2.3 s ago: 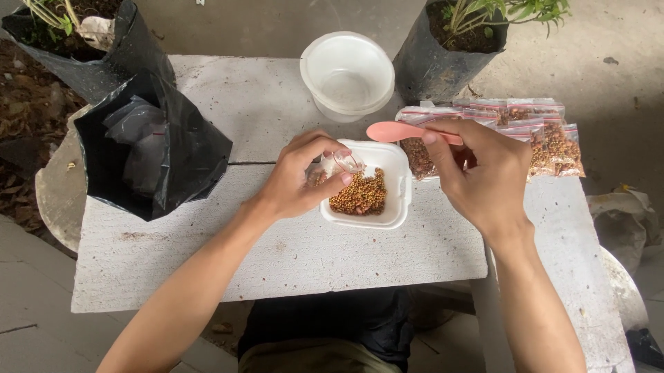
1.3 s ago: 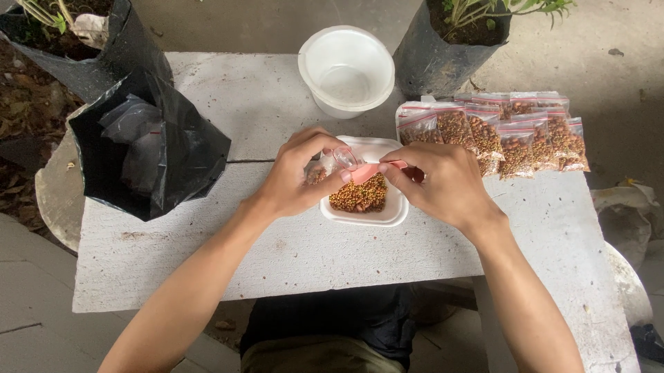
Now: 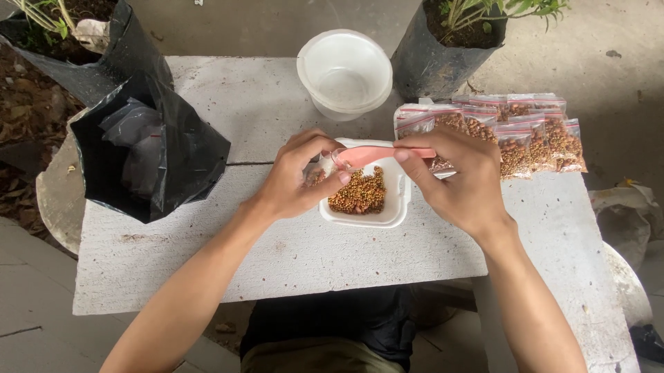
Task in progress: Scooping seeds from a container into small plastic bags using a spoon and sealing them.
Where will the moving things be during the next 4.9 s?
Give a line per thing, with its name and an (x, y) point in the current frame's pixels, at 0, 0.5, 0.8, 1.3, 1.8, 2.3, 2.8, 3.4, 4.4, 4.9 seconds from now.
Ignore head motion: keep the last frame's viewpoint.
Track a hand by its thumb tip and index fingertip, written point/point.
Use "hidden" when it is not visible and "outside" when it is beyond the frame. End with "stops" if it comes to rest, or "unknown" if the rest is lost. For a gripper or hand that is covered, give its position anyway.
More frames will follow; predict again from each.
pink plastic spoon: (382, 154) (408, 132) (373, 154) (370, 170) (376, 172) (375, 174) (415, 137) (413, 134) (369, 176) (379, 172)
small clear zip bag of seeds: (324, 169) (331, 168) (330, 168) (328, 169) (331, 168) (331, 168) (331, 169) (330, 165) (301, 143) (307, 145)
left hand: (348, 176)/(347, 158) (347, 175)/(348, 157) (348, 176)/(348, 156) (348, 177)/(349, 156) (348, 177)/(349, 156) (348, 176)/(349, 155) (348, 176)/(349, 155) (346, 175)/(348, 155) (279, 121)/(324, 113) (292, 127)/(330, 120)
right hand: (397, 146)/(392, 149) (425, 126)/(417, 127) (382, 156)/(380, 155) (376, 166)/(371, 164) (383, 161)/(383, 166) (385, 167)/(382, 171) (439, 124)/(430, 132) (428, 126)/(423, 123) (378, 178)/(373, 176) (393, 173)/(385, 170)

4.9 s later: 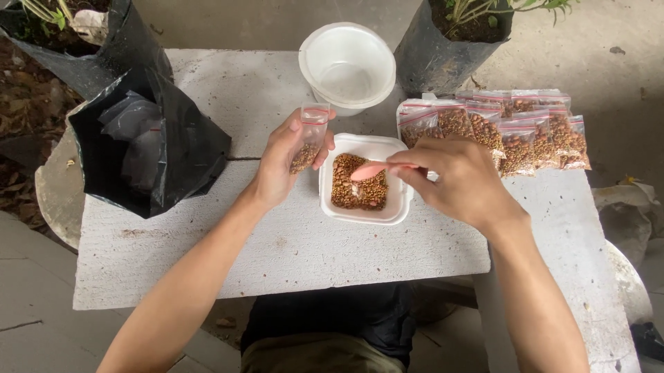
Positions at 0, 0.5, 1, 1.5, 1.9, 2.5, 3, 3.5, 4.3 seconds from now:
pink plastic spoon: (382, 167) (393, 162) (390, 158) (402, 155) (392, 160) (402, 150) (407, 132) (406, 123) (382, 155)
small clear zip bag of seeds: (309, 140) (312, 142) (312, 142) (311, 140) (313, 140) (315, 137) (324, 149) stops
left hand: (293, 121)/(332, 114) (307, 125)/(339, 120) (307, 127)/(340, 122) (304, 128)/(334, 119) (305, 130)/(333, 123) (312, 129)/(333, 127) (341, 152)/(351, 143) stops
right hand: (396, 168)/(388, 165) (402, 166)/(391, 157) (400, 159)/(398, 151) (419, 150)/(418, 154) (407, 156)/(404, 157) (420, 144)/(414, 150) (435, 122)/(423, 124) (427, 126)/(418, 119) (393, 160)/(389, 159)

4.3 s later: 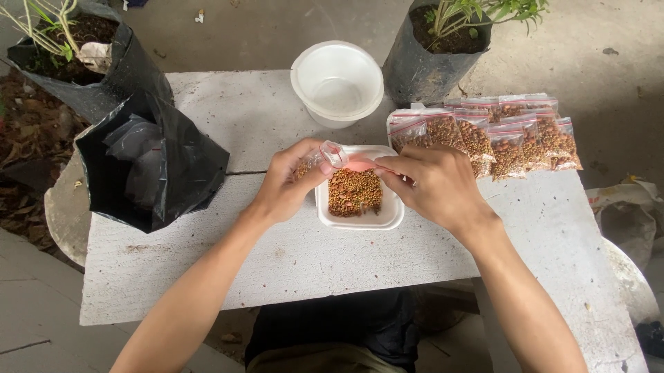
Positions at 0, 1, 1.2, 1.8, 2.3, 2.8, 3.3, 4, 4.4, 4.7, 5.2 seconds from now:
pink plastic spoon: (373, 164) (386, 162) (393, 154) (372, 153) (389, 140) (363, 165) (366, 179) (394, 151) (393, 142) (365, 152) (396, 152)
right hand: (384, 168)/(381, 167) (400, 154)/(395, 156) (408, 147)/(403, 154) (393, 148)/(384, 146) (395, 144)/(389, 134) (370, 175)/(366, 173) (374, 175)/(370, 172) (411, 142)/(404, 154) (418, 135)/(409, 142) (383, 154)/(373, 145) (408, 154)/(401, 149)

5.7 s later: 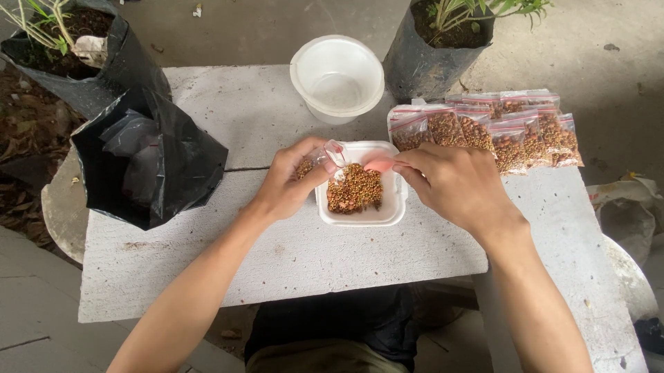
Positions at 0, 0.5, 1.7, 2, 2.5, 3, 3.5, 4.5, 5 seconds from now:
pink plastic spoon: (391, 164) (389, 176) (400, 147) (397, 142) (370, 150) (391, 153) (385, 162) (370, 179) (395, 152)
right hand: (401, 164)/(402, 165) (401, 169)/(401, 174) (421, 141)/(415, 152) (421, 136)/(414, 144) (385, 150)/(378, 145) (403, 152)/(398, 147) (404, 164)/(398, 162) (379, 171)/(374, 173) (412, 146)/(408, 154)

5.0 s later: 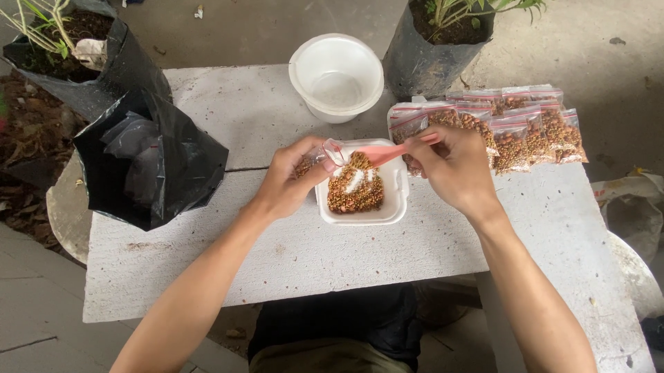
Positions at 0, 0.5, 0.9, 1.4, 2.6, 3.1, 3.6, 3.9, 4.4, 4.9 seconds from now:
pink plastic spoon: (394, 150) (359, 157) (396, 126) (387, 148) (389, 183) (389, 194) (371, 188) (366, 184) (368, 180) (388, 160)
small clear zip bag of seeds: (316, 160) (316, 160) (291, 147) (293, 149) (321, 158) (322, 158) (322, 158) (322, 157) (321, 157) (315, 153)
left hand: (333, 166)/(342, 153) (337, 169)/(342, 158) (269, 129)/(314, 122) (274, 127)/(317, 121) (323, 164)/(339, 150) (325, 165)/(342, 149) (325, 165)/(341, 151) (328, 165)/(343, 150) (328, 163)/(344, 149) (322, 157)/(338, 138)
right hand: (411, 144)/(407, 152) (375, 158)/(367, 154) (415, 129)/(411, 122) (404, 143)/(402, 146) (404, 176)/(410, 183) (406, 181)/(408, 189) (381, 177)/(380, 182) (373, 173)/(370, 174) (377, 170)/(374, 173) (403, 152)/(396, 159)

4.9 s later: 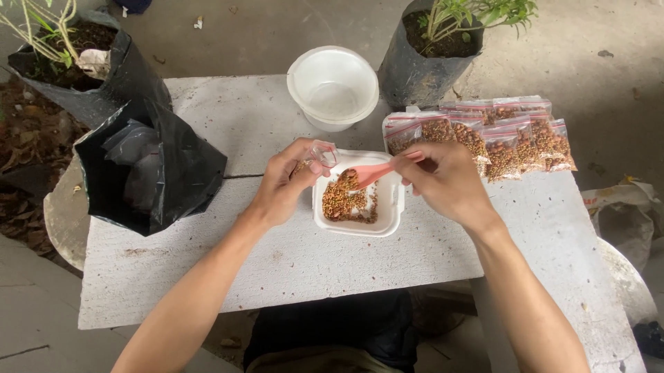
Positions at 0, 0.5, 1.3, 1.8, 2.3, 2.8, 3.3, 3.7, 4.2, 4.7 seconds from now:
pink plastic spoon: (383, 168) (392, 150) (382, 167) (358, 186) (365, 192) (390, 169) (354, 163) (387, 158) (332, 208) (332, 208)
small clear zip bag of seeds: (312, 161) (318, 168) (316, 167) (320, 168) (320, 167) (318, 165) (314, 170) (310, 165) (312, 176) (341, 166)
left hand: (319, 165)/(334, 146) (332, 172)/(341, 161) (332, 171)/(342, 159) (335, 174)/(344, 165) (330, 174)/(341, 160) (331, 172)/(343, 159) (332, 179)/(340, 164) (304, 153)/(333, 148) (303, 160)/(345, 154) (257, 136)/(307, 110)
right hand: (398, 160)/(391, 166) (417, 145)/(409, 149) (398, 166)/(396, 164) (370, 180)/(362, 179) (374, 185)/(370, 184) (402, 159)/(399, 168) (373, 157)/(360, 159) (412, 151)/(405, 151) (332, 178)/(316, 144) (354, 155)/(352, 153)

